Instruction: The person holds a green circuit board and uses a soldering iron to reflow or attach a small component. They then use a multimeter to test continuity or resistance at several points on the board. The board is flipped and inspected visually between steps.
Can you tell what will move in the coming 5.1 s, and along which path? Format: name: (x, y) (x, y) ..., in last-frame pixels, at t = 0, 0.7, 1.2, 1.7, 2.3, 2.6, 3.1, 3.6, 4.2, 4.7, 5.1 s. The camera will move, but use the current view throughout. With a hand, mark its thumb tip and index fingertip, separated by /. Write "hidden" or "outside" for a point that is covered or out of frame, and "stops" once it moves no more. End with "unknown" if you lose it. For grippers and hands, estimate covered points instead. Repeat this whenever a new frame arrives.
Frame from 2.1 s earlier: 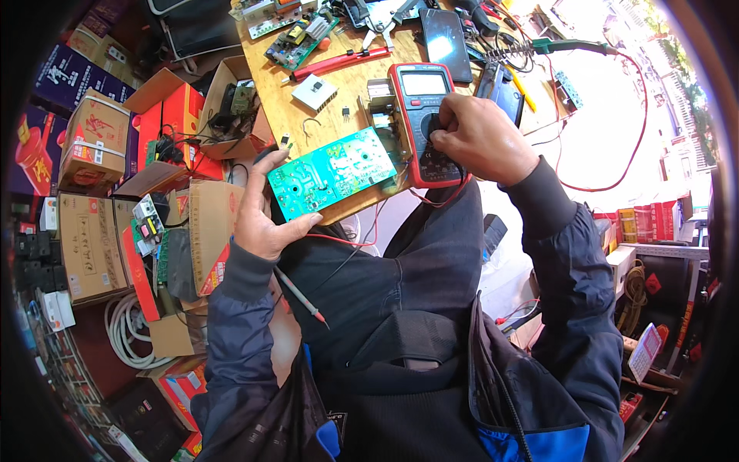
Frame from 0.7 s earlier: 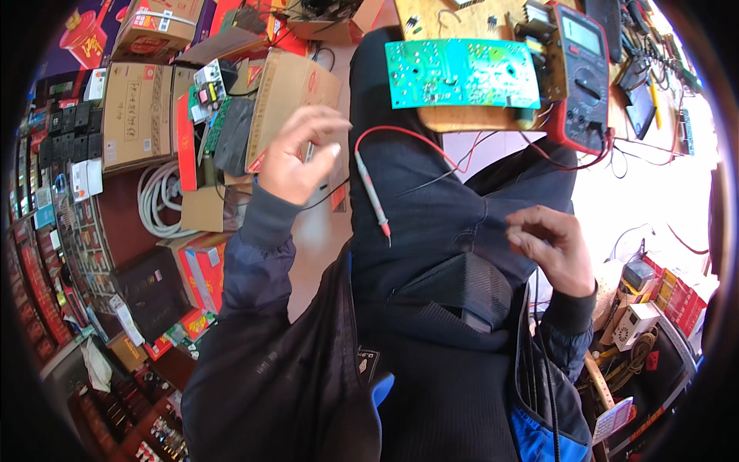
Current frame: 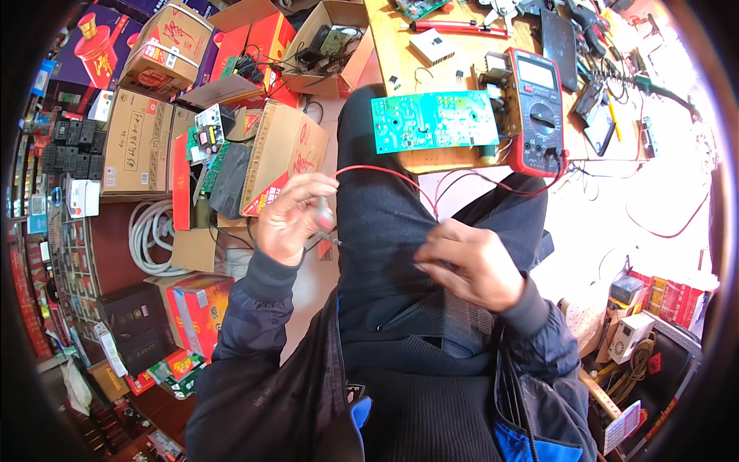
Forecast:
red-tipped multimeter probe: (324, 215) (434, 234) (412, 194) (415, 279) (327, 180) (338, 182) (345, 180) stops
black-tipped multimeter probe: hidden hidden (517, 282) (495, 271) (508, 198) (480, 187) (474, 184) stops
left hand: (327, 214)/(333, 196) (431, 266)/(441, 261) (408, 222)/(432, 236) (397, 237)/(422, 226) (352, 174)/(347, 158) (370, 161)/(354, 156) (382, 160)/(364, 154) stops
right hand: (429, 270)/(428, 260) (561, 227)/(572, 227) (476, 286)/(469, 273) (443, 264)/(431, 237) (465, 194)/(478, 174) (440, 172)/(455, 155) (436, 167)/(449, 153) stops

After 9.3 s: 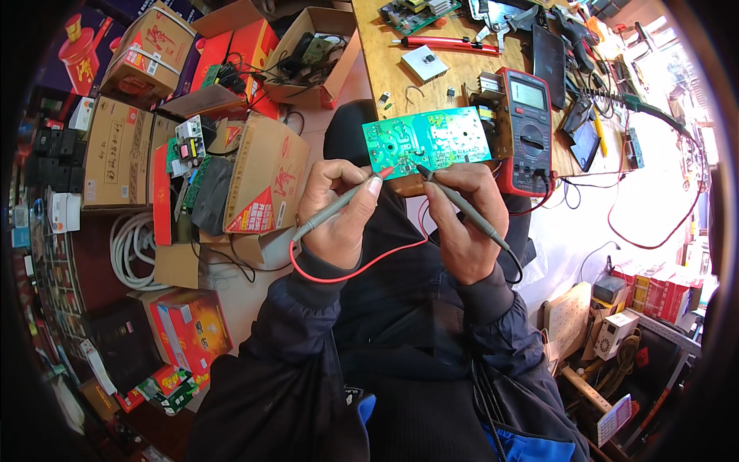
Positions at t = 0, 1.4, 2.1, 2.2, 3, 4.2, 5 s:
red-tipped multimeter probe: (339, 204) (340, 204) (431, 273) (435, 275) (471, 259) (468, 216) (473, 209)
black-tipped multimeter probe: (464, 207) (463, 206) (477, 275) (478, 276) (452, 294) (337, 208) (349, 213)
left hand: (371, 184)/(358, 177) (373, 184)/(359, 176) (440, 265)/(452, 222) (449, 269)/(460, 222) (435, 270)/(489, 241) (375, 187)/(369, 173) (385, 187)/(381, 173)
right hand: (429, 191)/(442, 178) (429, 191)/(442, 178) (447, 261)/(453, 233) (445, 263)/(453, 234) (465, 293)/(455, 281) (438, 195)/(450, 183) (443, 186)/(449, 178)

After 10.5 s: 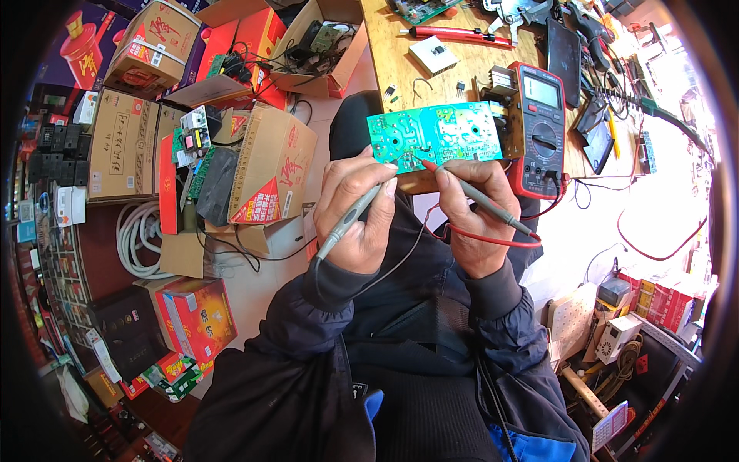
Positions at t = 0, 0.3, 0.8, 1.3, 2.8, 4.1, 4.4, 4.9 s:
red-tipped multimeter probe: (479, 198) (479, 198) (479, 195) (479, 195) (479, 195) (479, 194) (488, 197) (489, 240)
black-tipped multimeter probe: (354, 213) (356, 212) (356, 210) (356, 210) (356, 210) (354, 208) (350, 211) (353, 246)
left hand: (389, 184)/(387, 169) (388, 183)/(388, 169) (389, 184)/(388, 168) (390, 183)/(388, 168) (392, 182)/(390, 166) (387, 181)/(389, 166) (388, 182)/(386, 166) (391, 219)/(395, 191)
right hand: (440, 177)/(453, 172) (440, 177)/(453, 172) (442, 176)/(453, 173) (442, 175)/(452, 171) (443, 176)/(453, 173) (441, 177)/(450, 169) (450, 175)/(461, 170) (451, 222)/(464, 198)

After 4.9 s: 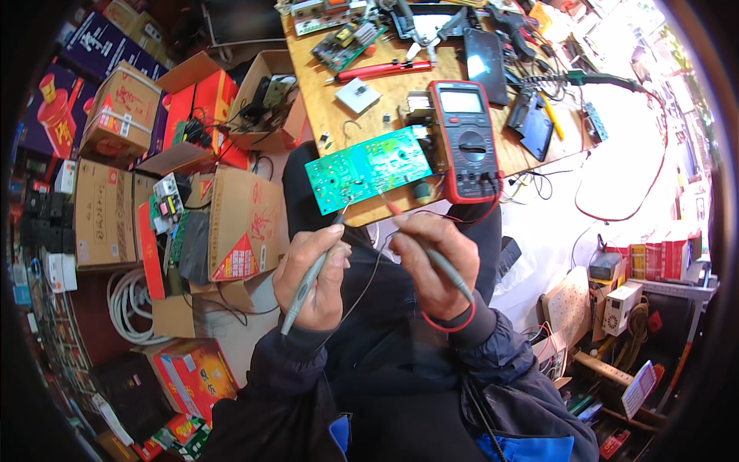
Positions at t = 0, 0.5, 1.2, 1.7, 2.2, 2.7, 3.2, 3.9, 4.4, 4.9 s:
green circuit board: (368, 170) (368, 170) (368, 170) (368, 170) (377, 163) (307, 149) (265, 195) (264, 206) (287, 214) (373, 224)
red-tipped multimeter probe: (433, 252) (401, 271) (426, 248) (440, 248) (461, 255) (468, 252) (441, 271) stops
black-tipped multimeter probe: (309, 281) (357, 281) (380, 280) (423, 240) (450, 251) (457, 246) (432, 266) (427, 280) (429, 275) (439, 277)
left hand: (340, 252)/(336, 227) (367, 268)/(371, 235) (370, 274)/(394, 240) (361, 271)/(370, 228) (369, 200)/(348, 135) (270, 157)/(320, 137) (213, 204)/(296, 174) (210, 219)/(298, 189) (226, 236)/(317, 200) (376, 268)/(353, 212)
right hand: (395, 244)/(399, 219) (407, 263)/(406, 230) (421, 270)/(422, 258) (421, 265)/(445, 216) (433, 264)/(429, 241) (439, 257)/(435, 238) (407, 277)/(409, 263) (392, 286)/(399, 274) (395, 285)/(394, 271) (390, 288)/(383, 254)

